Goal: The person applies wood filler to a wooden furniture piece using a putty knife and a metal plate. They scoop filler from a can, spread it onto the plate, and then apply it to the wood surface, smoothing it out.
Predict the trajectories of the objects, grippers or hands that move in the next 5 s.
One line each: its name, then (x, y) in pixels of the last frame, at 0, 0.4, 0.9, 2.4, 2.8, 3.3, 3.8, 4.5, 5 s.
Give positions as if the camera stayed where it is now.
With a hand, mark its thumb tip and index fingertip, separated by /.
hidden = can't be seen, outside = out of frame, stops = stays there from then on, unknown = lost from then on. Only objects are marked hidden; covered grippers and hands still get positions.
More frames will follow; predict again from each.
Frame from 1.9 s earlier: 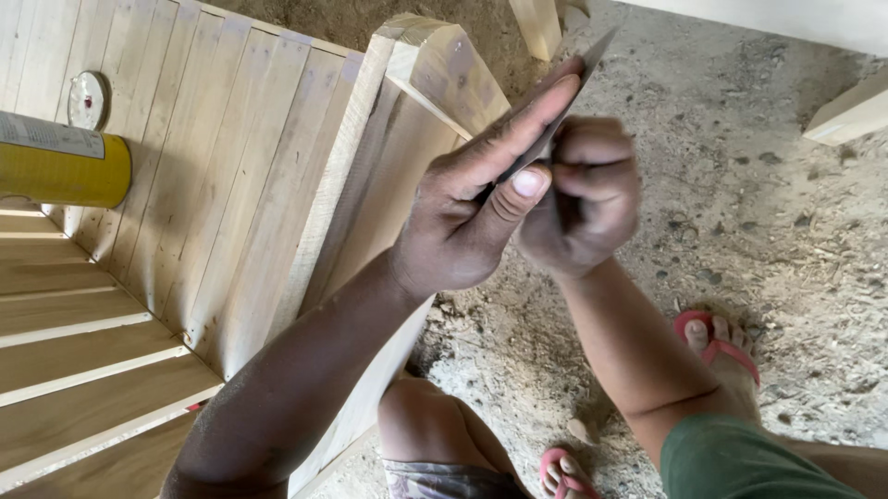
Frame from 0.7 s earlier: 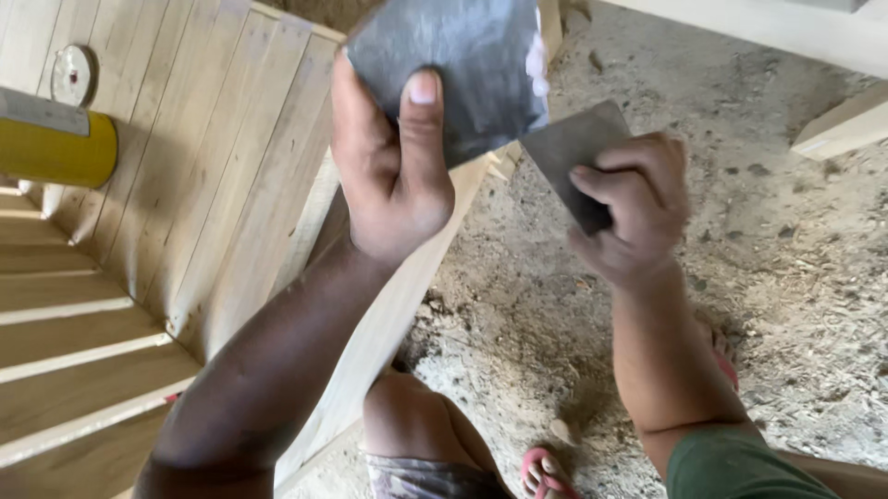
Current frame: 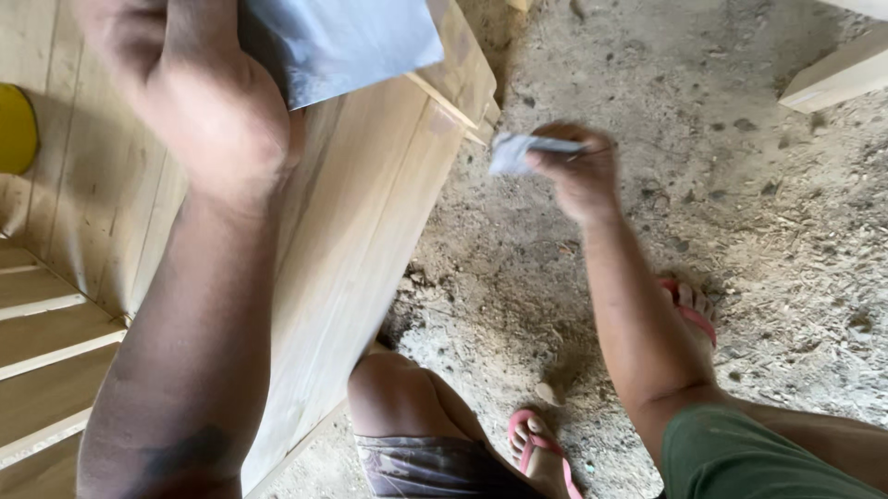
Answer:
wide metal plate: (340, 35) (375, 68) (509, 99) (352, 49) (321, 70) (348, 91) (366, 93) (383, 101) (386, 109)
narrow metal putty scraper: (530, 151) (478, 166) (617, 133) (621, 120) (465, 173) (456, 164) (476, 170) (459, 163) (464, 165)
left hand: (234, 2)/(265, 32) (205, 28)/(226, 61) (464, 81)/(479, 52) (303, 43)/(320, 5) (182, 51)/(223, 71) (198, 103)/(227, 106) (202, 96)/(238, 102) (226, 103)/(251, 120) (240, 119)/(258, 129)
right hand: (533, 145)/(538, 141) (490, 163)/(493, 153) (604, 105)/(574, 94) (598, 111)/(600, 115) (475, 165)/(473, 159) (465, 141)/(456, 141) (480, 155)/(480, 155) (467, 140)/(469, 140) (469, 145)/(472, 143)

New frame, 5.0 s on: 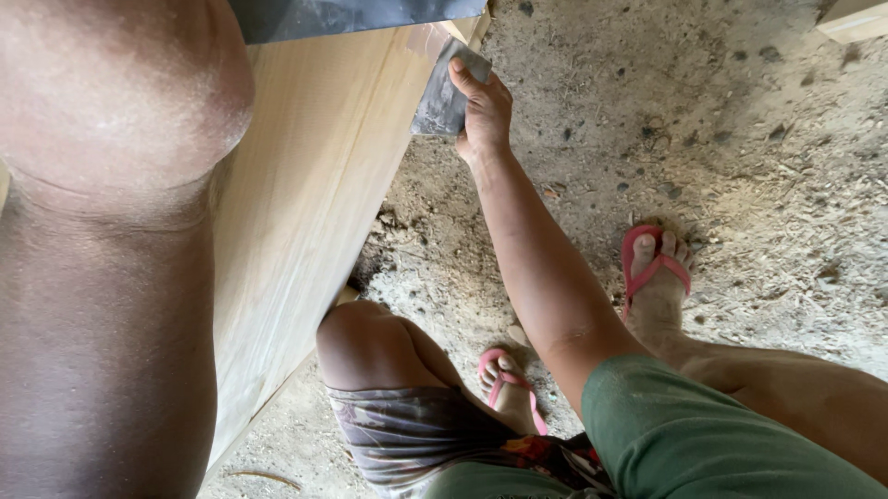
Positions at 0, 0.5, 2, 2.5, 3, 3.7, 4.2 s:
wide metal plate: (354, 12) (356, 13) hidden hidden (487, 47) (449, 277) (436, 313)
narrow metal putty scraper: (450, 90) (472, 91) (432, 85) (440, 89) (564, 115) (625, 202) (628, 237)
right hand: (457, 65)/(459, 61) (481, 77)/(482, 71) (451, 63)/(447, 54) (454, 64)/(453, 65) (611, 51)/(545, 59) (645, 212)/(647, 184) (650, 251)/(645, 226)

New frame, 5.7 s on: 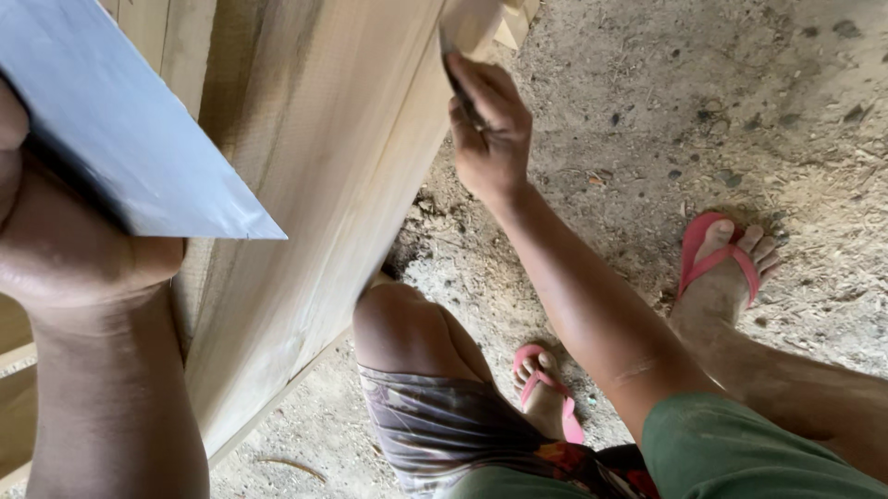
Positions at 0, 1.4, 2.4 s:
wide metal plate: (104, 118) (54, 53) (115, 106)
narrow metal putty scraper: (458, 80) (443, 98) (384, 217)
left hand: (45, 81)/(15, 25) outside/(18, 28) outside
right hand: (454, 93)/(450, 62) (435, 112)/(429, 87) (377, 232)/(372, 221)

